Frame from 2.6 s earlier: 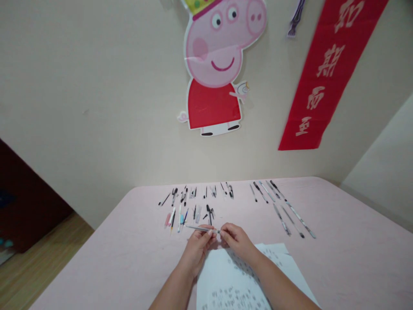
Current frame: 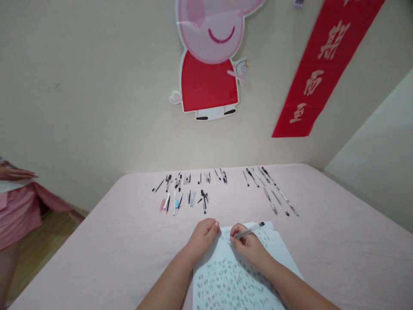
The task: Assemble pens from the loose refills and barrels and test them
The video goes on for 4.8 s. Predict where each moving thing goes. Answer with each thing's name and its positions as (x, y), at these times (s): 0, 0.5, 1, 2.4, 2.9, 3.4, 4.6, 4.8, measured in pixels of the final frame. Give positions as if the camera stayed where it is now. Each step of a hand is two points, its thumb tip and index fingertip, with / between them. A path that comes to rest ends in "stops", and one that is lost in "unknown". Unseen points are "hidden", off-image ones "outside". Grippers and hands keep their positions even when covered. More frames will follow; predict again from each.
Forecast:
clear pen with black end plug: (248, 232) (247, 241) (243, 244) (247, 241) (246, 242) (246, 241) (249, 240) (243, 236)
left hand: (219, 222)/(221, 236) (219, 223)/(221, 237) (224, 231)/(223, 249) (223, 232)/(223, 249) (223, 232)/(223, 249) (224, 232)/(223, 249) (213, 217)/(216, 234) (213, 217)/(216, 233)
right hand: (231, 238)/(232, 239) (236, 250)/(234, 252) (237, 250)/(235, 252) (239, 249)/(237, 253) (239, 249)/(237, 253) (240, 250)/(238, 254) (235, 232)/(228, 228) (230, 226)/(224, 224)

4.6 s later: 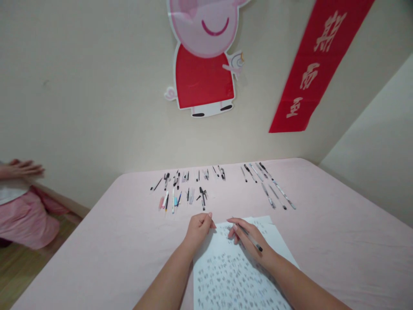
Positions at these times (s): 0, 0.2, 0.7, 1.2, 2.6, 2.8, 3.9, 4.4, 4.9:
clear pen with black end plug: (248, 234) (241, 230) (223, 205) (219, 198) (237, 213) (235, 210) (230, 212) stops
left hand: (212, 213)/(215, 229) (212, 213)/(215, 229) (212, 213)/(215, 229) (212, 213)/(215, 229) (216, 219)/(213, 218) (215, 220)/(214, 218) (216, 222)/(218, 223) stops
right hand: (234, 227)/(227, 224) (229, 222)/(223, 220) (220, 202)/(216, 193) (217, 200)/(214, 189) (229, 208)/(221, 210) (228, 206)/(224, 213) (223, 208)/(225, 215) stops

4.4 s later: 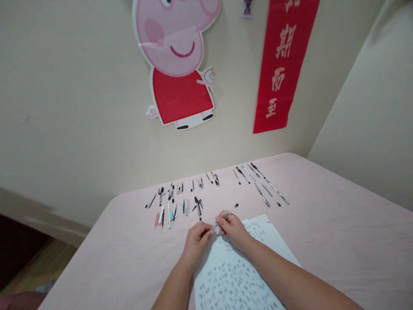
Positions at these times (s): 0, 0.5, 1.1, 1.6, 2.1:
clear pen with black end plug: (225, 218) (225, 217) (223, 215) (247, 194) (250, 198)
left hand: (212, 231)/(215, 233) (213, 230)/(215, 230) (212, 227)/(212, 227) stops
right hand: (216, 217)/(219, 223) (217, 216)/(220, 222) (234, 201)/(232, 205) (253, 194)/(251, 190) (252, 200)/(250, 197)

